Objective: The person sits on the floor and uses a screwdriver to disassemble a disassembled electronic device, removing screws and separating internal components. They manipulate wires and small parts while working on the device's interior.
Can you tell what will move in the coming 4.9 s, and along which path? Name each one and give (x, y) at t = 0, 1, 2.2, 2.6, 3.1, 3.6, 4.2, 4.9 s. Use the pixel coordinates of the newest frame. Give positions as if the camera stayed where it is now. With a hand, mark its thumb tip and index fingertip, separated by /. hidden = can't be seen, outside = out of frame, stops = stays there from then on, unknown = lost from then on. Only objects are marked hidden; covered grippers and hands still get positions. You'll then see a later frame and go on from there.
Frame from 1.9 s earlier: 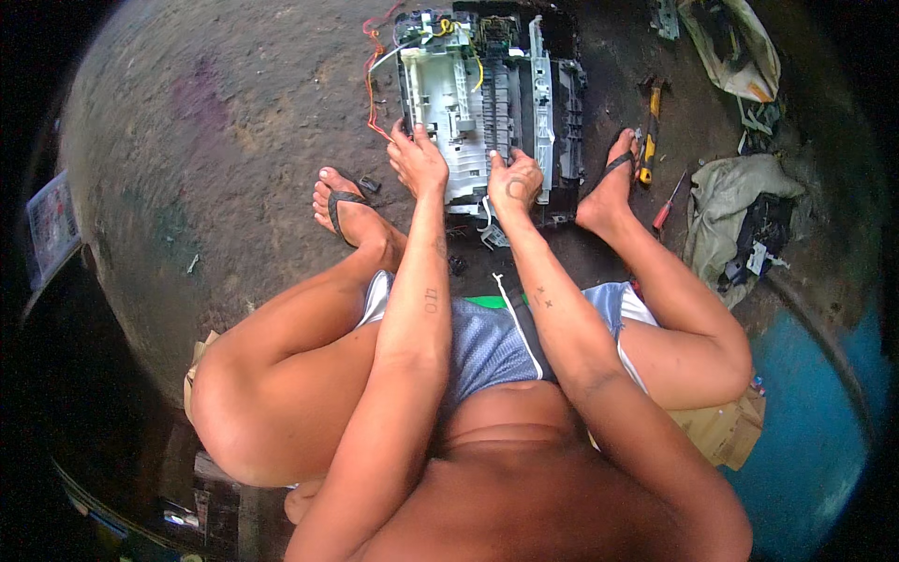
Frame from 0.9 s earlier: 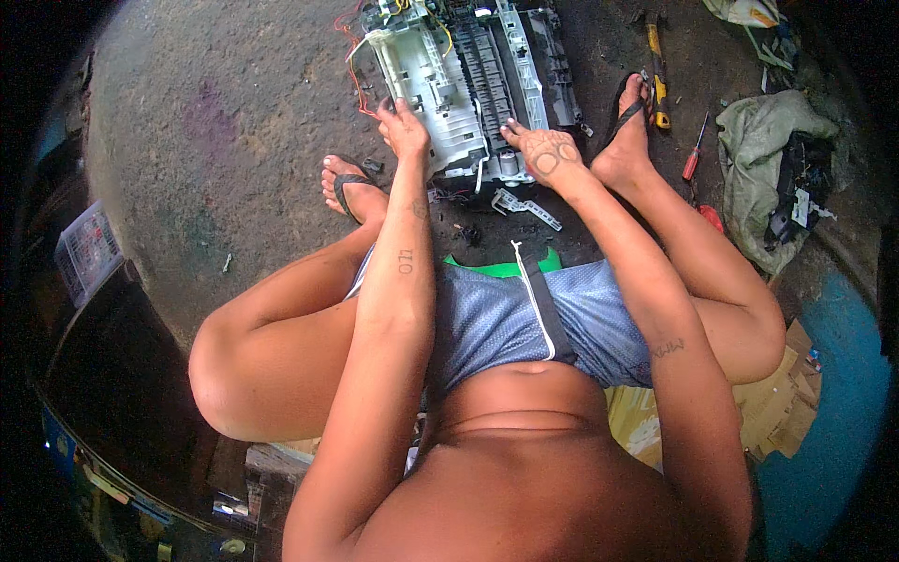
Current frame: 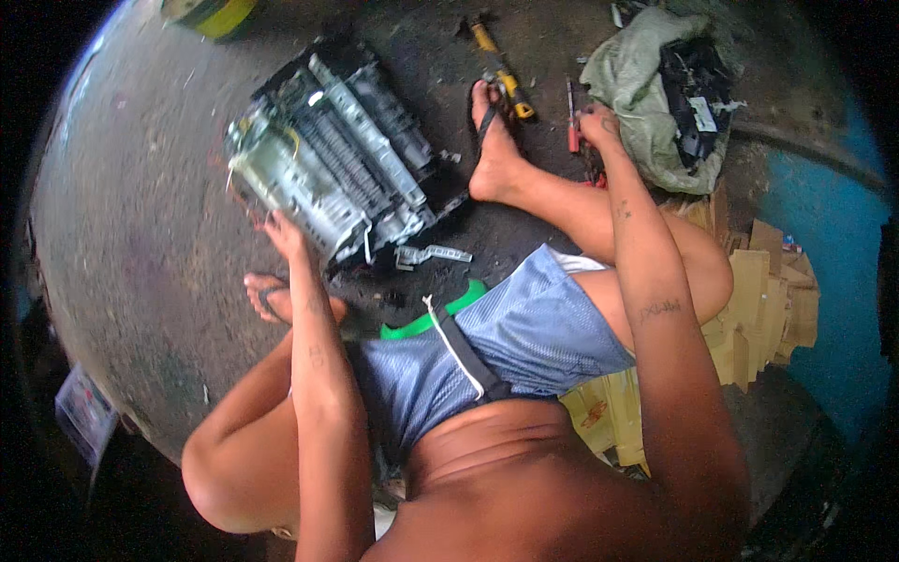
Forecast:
opened printer chassis: (341, 157) (344, 159) (345, 164) (335, 176) stops
red-handled screwdriver: (572, 124) (457, 190) (441, 193) (411, 214) (403, 218) (399, 222) (413, 205) (414, 201)
left hand: (274, 210)/(273, 210) (285, 194)/(279, 202) (295, 197)/(283, 205) (388, 215)/(382, 215) (393, 228)/(404, 222) (390, 200)/(403, 200) (398, 200)/(408, 193) (404, 202)/(411, 199)
right hand: (576, 111)/(584, 110) (460, 199)/(453, 179) (445, 183)/(445, 192) (427, 208)/(431, 181) (388, 220)/(397, 213) (390, 255)/(392, 243) (410, 219)/(408, 200) (419, 206)/(403, 181)

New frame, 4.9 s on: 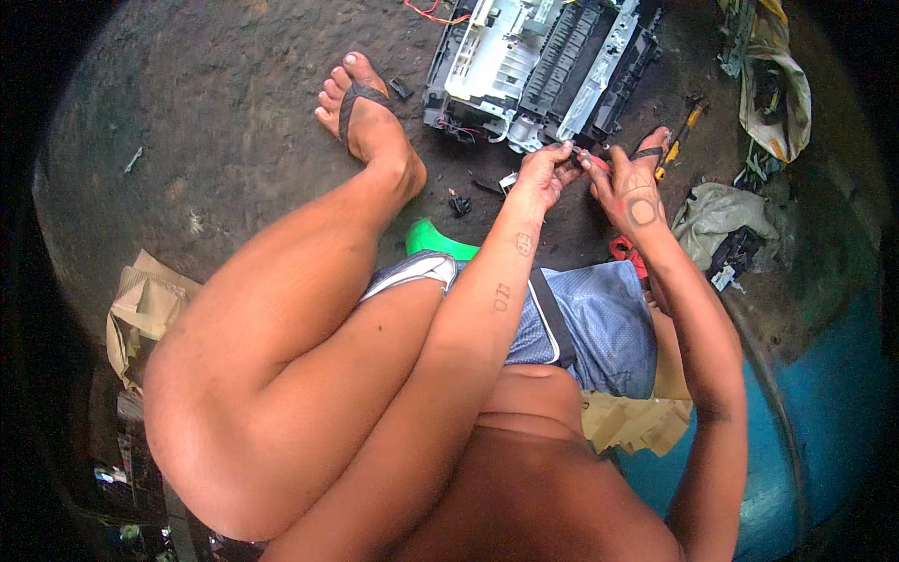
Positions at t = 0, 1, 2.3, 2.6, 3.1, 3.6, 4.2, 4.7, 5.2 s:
red-handled screwdriver: (584, 156) (588, 160) (585, 171) (574, 171) (571, 165) (569, 169) (561, 166) (561, 157) (572, 163)
left hand: (566, 142)/(571, 144) (566, 141)/(573, 142) (573, 150)/(579, 152) (556, 150)/(559, 156) (552, 148)/(554, 154) (551, 151)/(554, 157) (551, 148)/(556, 157) (544, 140)/(553, 149) (547, 147)/(556, 149)
right hand: (602, 174)/(611, 146) (585, 171)/(603, 145) (596, 184)/(596, 165) (579, 179)/(584, 166) (572, 173)/(580, 165) (570, 174)/(578, 167) (564, 178)/(568, 164) (565, 182)/(573, 167) (586, 136)/(585, 123)

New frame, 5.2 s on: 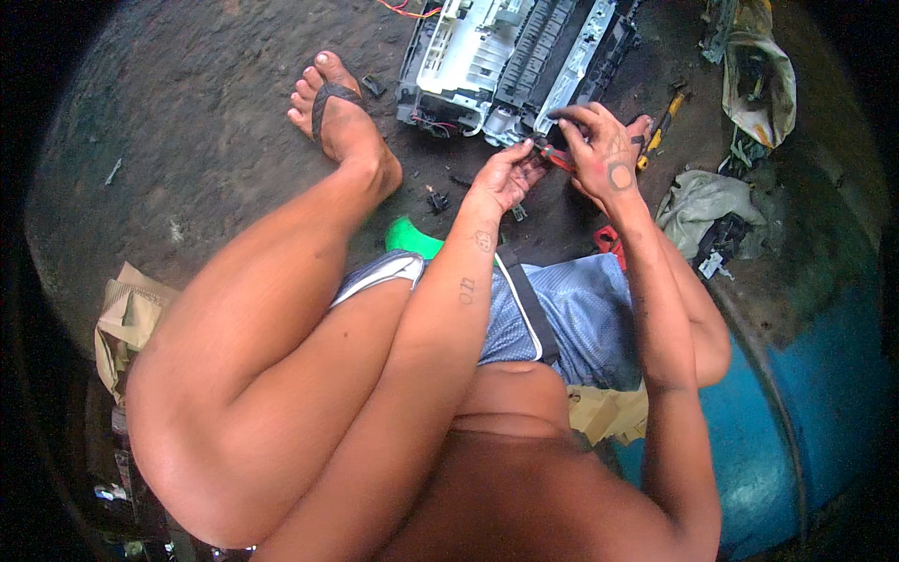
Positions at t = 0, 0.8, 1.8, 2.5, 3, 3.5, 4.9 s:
red-handled screwdriver: (551, 155) (523, 210) (525, 230) (523, 229) (521, 229) (520, 228) (584, 181)
left hand: (526, 140)/(534, 141) (525, 170)/(529, 174) (541, 192)/(540, 197) (540, 192)/(537, 195) (534, 193)/(532, 195) (537, 195)/(534, 197) (479, 96)/(432, 75)
right hand: (564, 126)/(562, 112) (532, 128)/(535, 128) (529, 133)/(530, 128) (526, 130)/(525, 128) (513, 137)/(516, 127) (519, 136)/(532, 130) (589, 190)/(590, 185)

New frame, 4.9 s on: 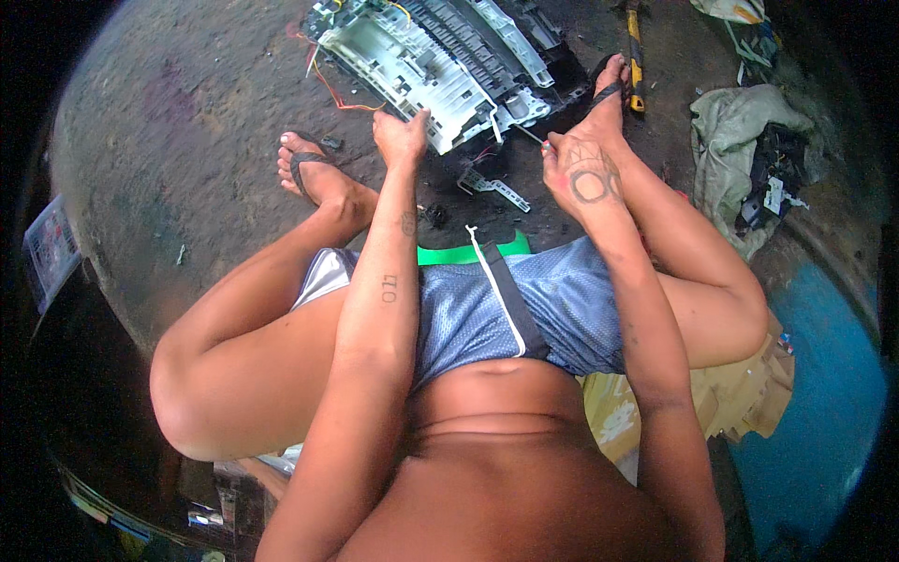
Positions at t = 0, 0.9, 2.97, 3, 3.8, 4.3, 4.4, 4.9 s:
left hand: (426, 111)/(384, 112) (430, 118)/(385, 116) (537, 136)/(547, 134) (536, 136)/(547, 134) (533, 120)/(539, 129) (530, 122)/(539, 124) (538, 121)/(547, 130) (532, 128)/(542, 130)
right hand: (547, 149)/(554, 144) (548, 155)/(554, 157) (543, 54)/(541, 61) (539, 57)/(540, 62) (541, 154)/(544, 124) (559, 154)/(546, 129) (558, 152)/(544, 127) (554, 141)/(556, 125)

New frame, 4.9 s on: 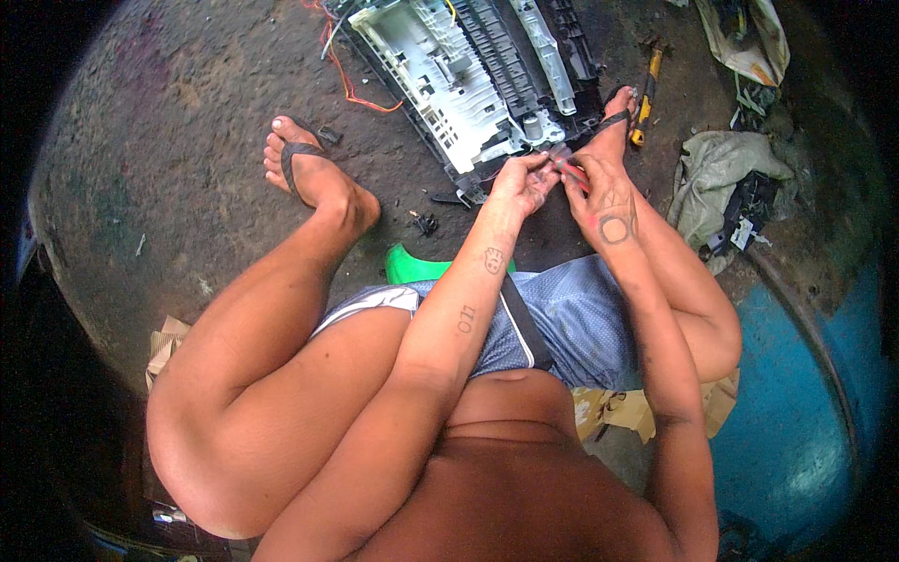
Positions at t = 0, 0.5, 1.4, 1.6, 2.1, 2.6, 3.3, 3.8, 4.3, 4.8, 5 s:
red-handled screwdriver: (565, 166) (570, 169) (564, 162) (566, 162) (551, 161) (547, 151) (554, 161) (563, 167) (551, 160) (556, 167) (559, 166)
left hand: (539, 149)/(548, 152) (549, 151)/(555, 154) (544, 145)/(550, 146) (542, 144)/(549, 146) (536, 143)/(540, 147) (529, 142)/(536, 145) stops
right hand: (570, 176)/(574, 160) (565, 178)/(582, 155) (563, 164)/(573, 154) (560, 160)/(573, 157) (549, 156)/(559, 165) (552, 151)/(556, 139) (544, 158)/(558, 166) (602, 98)/(604, 97) (608, 94)/(630, 85) (564, 169)/(567, 150) (570, 184)/(567, 166)

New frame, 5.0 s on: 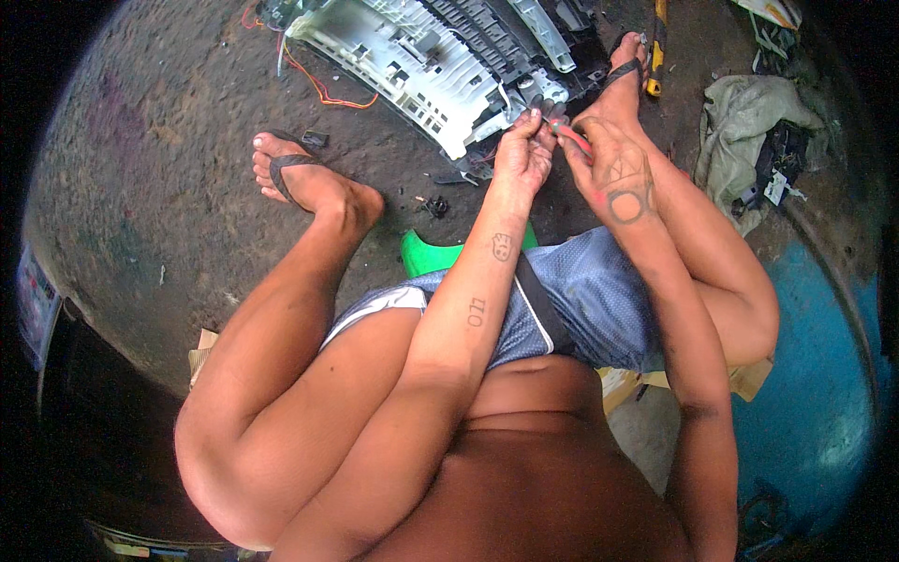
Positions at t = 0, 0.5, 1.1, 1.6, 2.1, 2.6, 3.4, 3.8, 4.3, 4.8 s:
opened printer chassis: (447, 52) (447, 52) (447, 52) (447, 52) (447, 52) (446, 22) (443, 28) (448, 19) stops
red-handled screwdriver: (565, 132) (554, 127) (564, 141) (539, 201) (494, 236) (396, 112) (415, 117) (390, 129) (481, 239) (483, 223)
metal bracket with small motor: (544, 90) (544, 90) (544, 90) (526, 94) (525, 92) (516, 86) (522, 103) (505, 124) (536, 139) (505, 131)
left hand: (531, 108)/(536, 107) (519, 101)/(539, 109) (533, 107)/(541, 117) (545, 151)/(559, 154) (521, 199)/(527, 206) (469, 80)/(450, 19) (457, 69)/(461, 21) (463, 84)/(449, 23) (539, 163)/(511, 147) (500, 167)/(484, 145)
right hand: (577, 154)/(571, 134) (555, 152)/(589, 104) (581, 149)/(571, 120) (532, 100)/(523, 88) (540, 83)/(533, 66) (508, 88)/(528, 76) (522, 114)/(541, 92) (499, 129)/(522, 126) (739, 105)/(745, 84) (623, 66)/(645, 58)

